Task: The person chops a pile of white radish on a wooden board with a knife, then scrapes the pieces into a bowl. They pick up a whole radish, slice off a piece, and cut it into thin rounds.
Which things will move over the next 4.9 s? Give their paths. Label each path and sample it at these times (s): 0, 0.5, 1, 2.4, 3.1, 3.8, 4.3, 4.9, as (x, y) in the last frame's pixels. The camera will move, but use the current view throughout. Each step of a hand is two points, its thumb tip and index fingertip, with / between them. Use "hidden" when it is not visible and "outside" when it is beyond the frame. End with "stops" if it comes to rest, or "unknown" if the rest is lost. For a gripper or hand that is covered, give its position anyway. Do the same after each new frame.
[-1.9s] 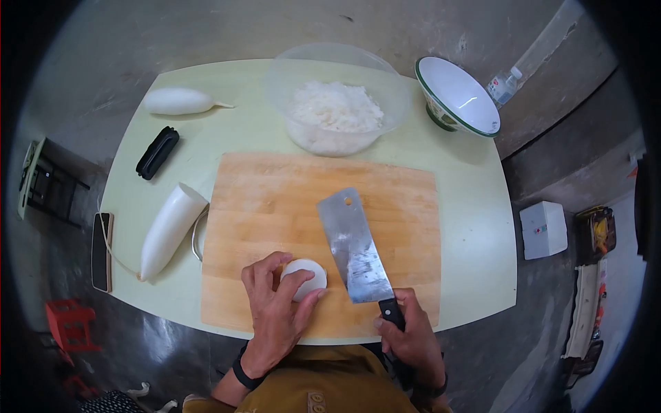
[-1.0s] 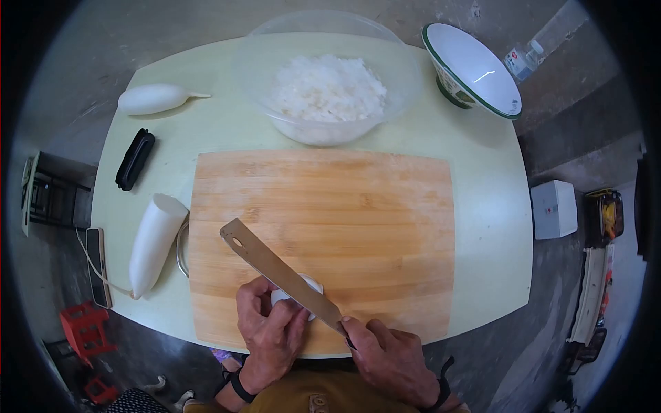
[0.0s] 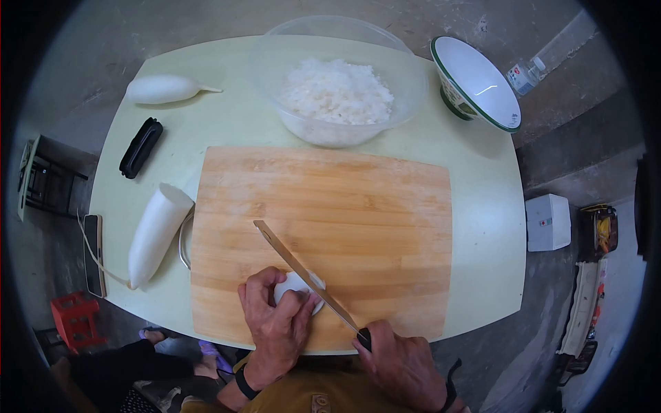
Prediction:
steel cleaver with black handle: (309, 278) (313, 273) (308, 285) (306, 280) (319, 290) (312, 280) (321, 293) (304, 274)
right hand: (356, 345)/(369, 330) (350, 340)/(369, 334) (353, 352)/(372, 342) (353, 346)/(370, 340) (366, 355)/(384, 347) (356, 344)/(372, 337) (364, 360)/(383, 352) (346, 335)/(364, 329)

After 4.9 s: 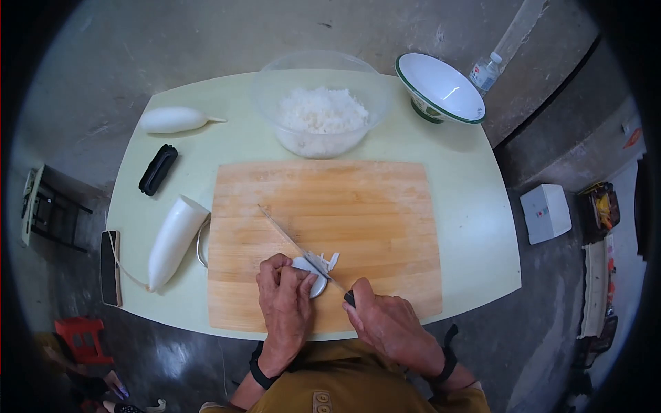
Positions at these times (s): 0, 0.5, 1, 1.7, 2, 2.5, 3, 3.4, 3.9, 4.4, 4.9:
steel cleaver with black handle: (306, 255) (309, 258) (321, 274) (308, 255) (306, 257) (319, 273) (308, 260) (307, 252) (306, 261) (315, 272) (302, 251)
right hand: (347, 308)/(363, 301) (354, 317)/(370, 308) (366, 334)/(383, 325) (351, 308)/(366, 302) (352, 318)/(368, 309) (363, 333)/(381, 326) (344, 312)/(362, 304) (350, 312)/(366, 304) (349, 323)/(366, 314) (358, 330)/(378, 322) (343, 307)/(359, 300)

